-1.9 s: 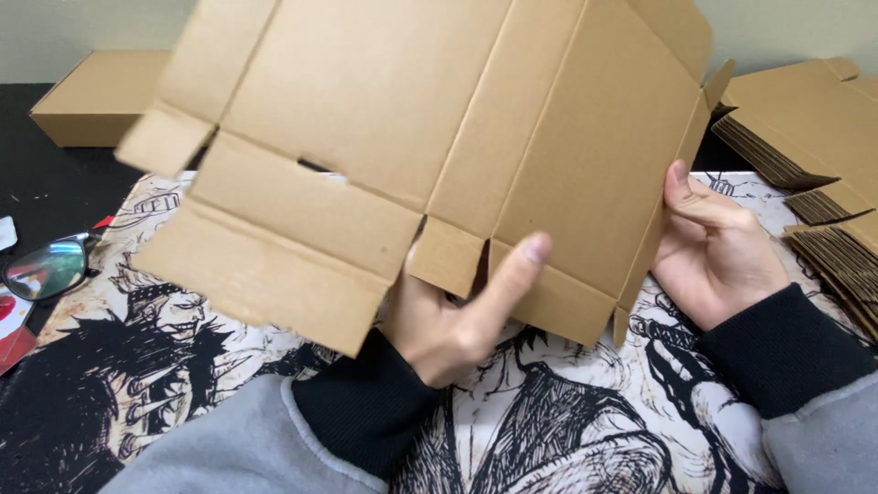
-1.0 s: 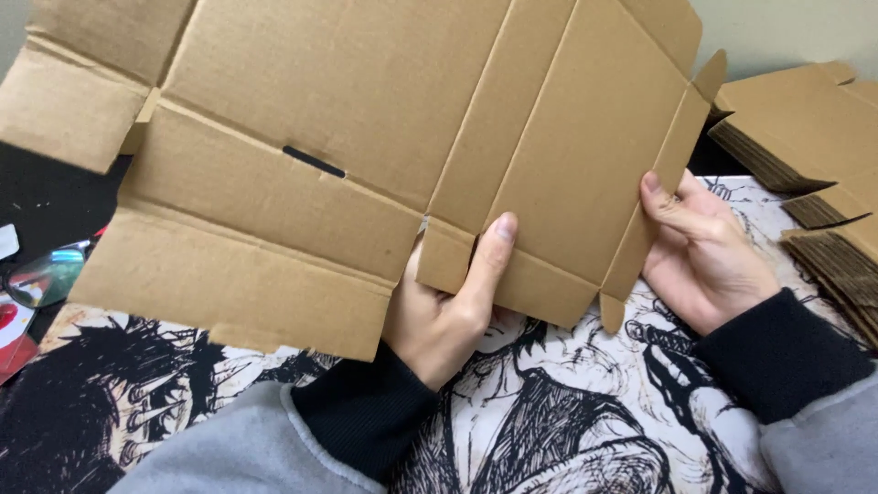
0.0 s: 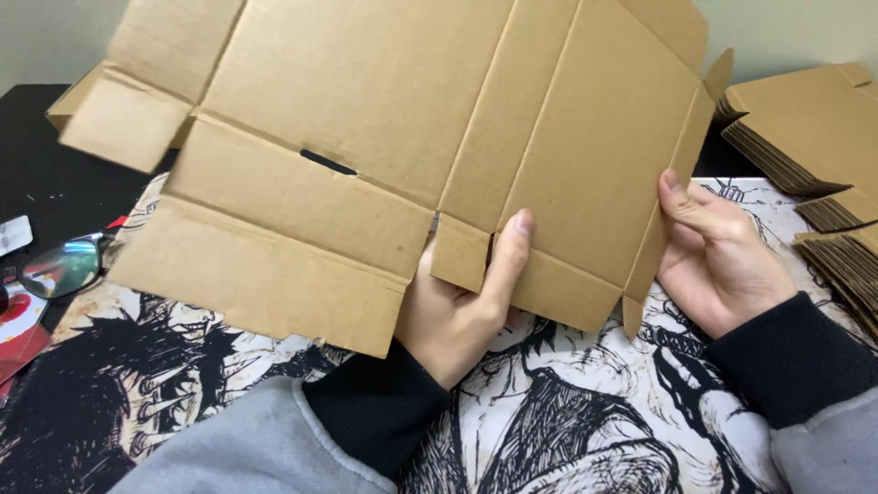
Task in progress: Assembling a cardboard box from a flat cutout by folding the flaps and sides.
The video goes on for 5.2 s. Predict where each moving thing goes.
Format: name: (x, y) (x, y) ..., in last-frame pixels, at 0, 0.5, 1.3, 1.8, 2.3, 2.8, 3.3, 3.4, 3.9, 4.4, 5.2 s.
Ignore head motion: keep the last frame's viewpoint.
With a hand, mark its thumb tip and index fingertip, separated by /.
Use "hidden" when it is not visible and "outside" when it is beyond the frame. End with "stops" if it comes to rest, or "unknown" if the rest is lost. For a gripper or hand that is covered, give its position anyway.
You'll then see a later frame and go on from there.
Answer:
flat cardboard box cutout: (418, 130) (409, 126) (403, 132) (376, 130) (393, 130) (349, 137) (350, 137) (371, 136) (477, 186) (572, 123) (574, 117)
left hand: (526, 229)/(529, 229) (520, 233)/(529, 216) (520, 215)/(518, 259) (492, 199)/(500, 240) (541, 246)/(536, 241) (501, 206)/(494, 251) (499, 206)/(499, 292) (514, 229)/(517, 212) (403, 198)/(429, 174) (466, 204)/(460, 188) (459, 208)/(447, 181)
right hand: (665, 181)/(638, 176) (650, 208)/(628, 192) (630, 223)/(608, 193) (615, 231)/(586, 200) (640, 200)/(612, 191) (620, 207)/(591, 203) (634, 197)/(610, 191) (627, 220)/(603, 199) (705, 174)/(689, 157) (750, 170)/(763, 173) (719, 168)/(730, 156)

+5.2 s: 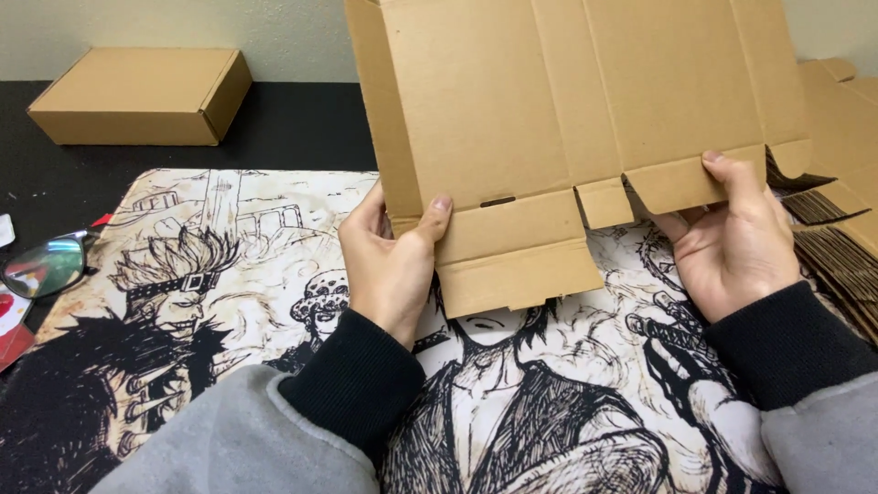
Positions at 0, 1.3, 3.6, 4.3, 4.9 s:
flat cardboard box cutout: (562, 110) (570, 92) (564, 100) (557, 100) (580, 102)
left hand: (449, 201)/(437, 174) (448, 202)/(422, 184) (447, 205)/(423, 193) (440, 203)/(415, 189) (467, 205)/(442, 189)
right hand: (706, 160)/(717, 149) (654, 172)/(636, 189) outside (640, 193)/(609, 225) (654, 188)/(659, 192)

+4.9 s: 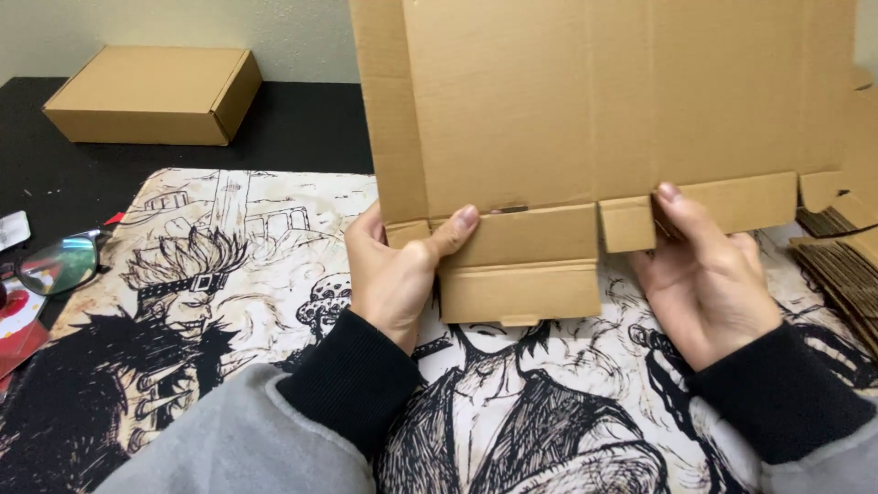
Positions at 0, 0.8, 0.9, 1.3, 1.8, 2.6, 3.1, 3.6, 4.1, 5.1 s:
flat cardboard box cutout: (590, 110) (611, 124) (609, 124) (596, 139) (513, 112) (484, 106) (465, 104) (466, 101) (474, 101) (507, 90)
left hand: (474, 211)/(448, 193) (497, 232)/(474, 203) (504, 238)/(484, 207) (526, 259)/(502, 215) (516, 229)/(481, 178) (553, 271)/(546, 257) (542, 271)/(531, 253) (531, 245)/(514, 244) (518, 226)/(503, 248) (480, 204)/(493, 205)
right hand: (663, 197)/(667, 202) (648, 209)/(682, 174) (652, 207)/(685, 180) (626, 228)/(643, 221) (605, 243)/(597, 224) (615, 239)/(613, 202) (603, 243)/(600, 209) (615, 231)/(621, 200) (624, 233)/(672, 237) (626, 225)/(633, 199)

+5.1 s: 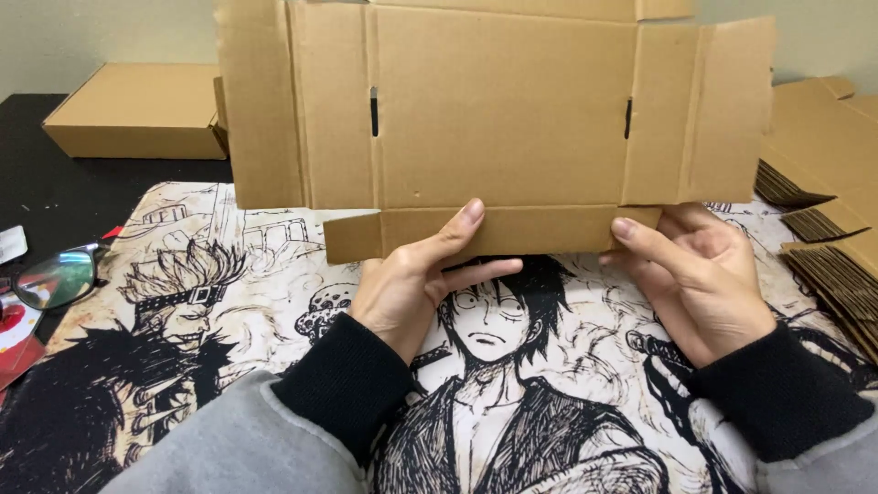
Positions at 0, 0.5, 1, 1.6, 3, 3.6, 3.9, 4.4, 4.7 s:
flat cardboard box cutout: (501, 103) (555, 98) (574, 108) (566, 128) (569, 115) (550, 119) (546, 116) (547, 120) (554, 129)
left hand: (476, 213)/(490, 214) (468, 217)/(373, 233) (503, 243)/(493, 235) (510, 252)/(509, 254) (504, 231)/(485, 253) (455, 227)/(432, 222) (458, 228)/(438, 212) (462, 230)/(445, 218) (414, 179)/(420, 168)
right hand: (621, 232)/(626, 207) (659, 211)/(665, 207) (704, 187)/(690, 181) (670, 201)/(675, 197) (645, 221)/(656, 219) (625, 230)/(636, 202) (634, 228)/(638, 194) (702, 180)/(678, 165) (721, 174)/(677, 159)

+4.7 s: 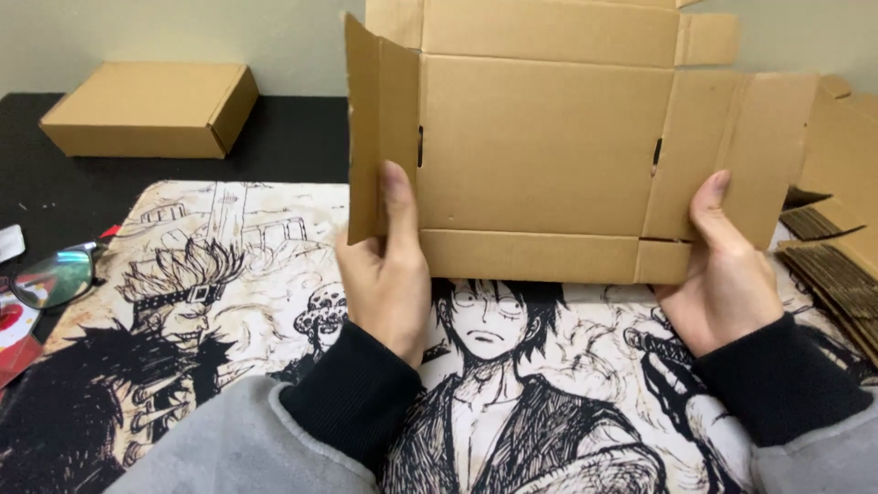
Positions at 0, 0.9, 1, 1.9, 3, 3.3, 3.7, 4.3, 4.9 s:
flat cardboard box cutout: (549, 126) (538, 157) (539, 157) (544, 152) (541, 118) (534, 110) (581, 130) (613, 144) (558, 128)
left hand: (409, 176)/(416, 165) (367, 166)/(392, 165) (367, 166)/(386, 161) (400, 162)/(407, 171) (486, 227)/(471, 211) (482, 220)/(464, 205) (524, 254)/(498, 262) (534, 264)/(535, 300) (477, 229)/(490, 262)
right hand: (714, 170)/(671, 156) (710, 171)/(691, 154) (708, 171)/(686, 157) (652, 201)/(656, 188) (662, 202)/(663, 195) (659, 200)/(657, 204) (658, 201)/(651, 195) (589, 259)/(585, 220) (656, 204)/(698, 225)

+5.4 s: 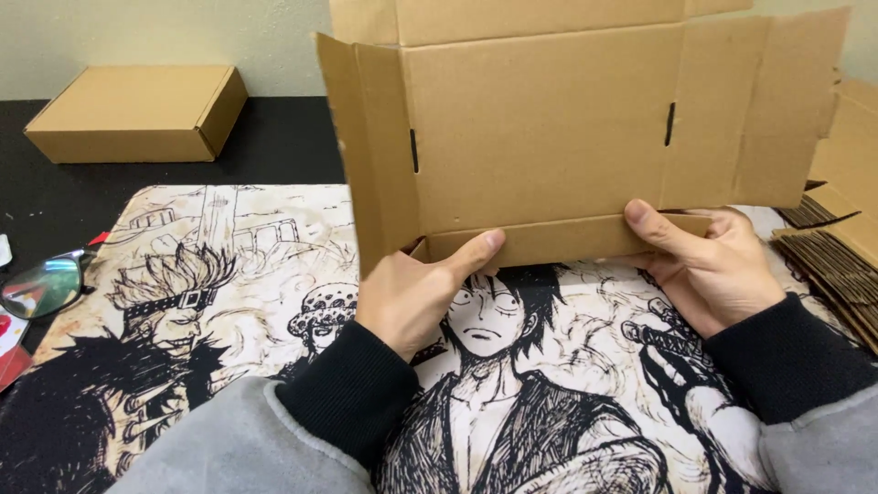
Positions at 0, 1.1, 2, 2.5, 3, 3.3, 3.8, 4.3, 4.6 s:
flat cardboard box cutout: (546, 121) (540, 123) (529, 119) (529, 121) (522, 117) (519, 116) (529, 110) (532, 108) (491, 98)
left hand: (494, 234)/(445, 295) (490, 231)/(451, 237) (478, 234)/(445, 237) (476, 227)/(410, 211) (475, 224)/(444, 218) (479, 225)/(440, 215) (478, 225)/(454, 240) (475, 211)/(459, 202) (439, 200)/(425, 193)
right hand: (637, 212)/(622, 208) (618, 231)/(613, 192) (674, 178)/(687, 153) (680, 182)/(685, 170) (673, 182)/(680, 155) (627, 216)/(625, 195) (637, 216)/(685, 229) (646, 208)/(696, 233) (690, 170)/(649, 183)

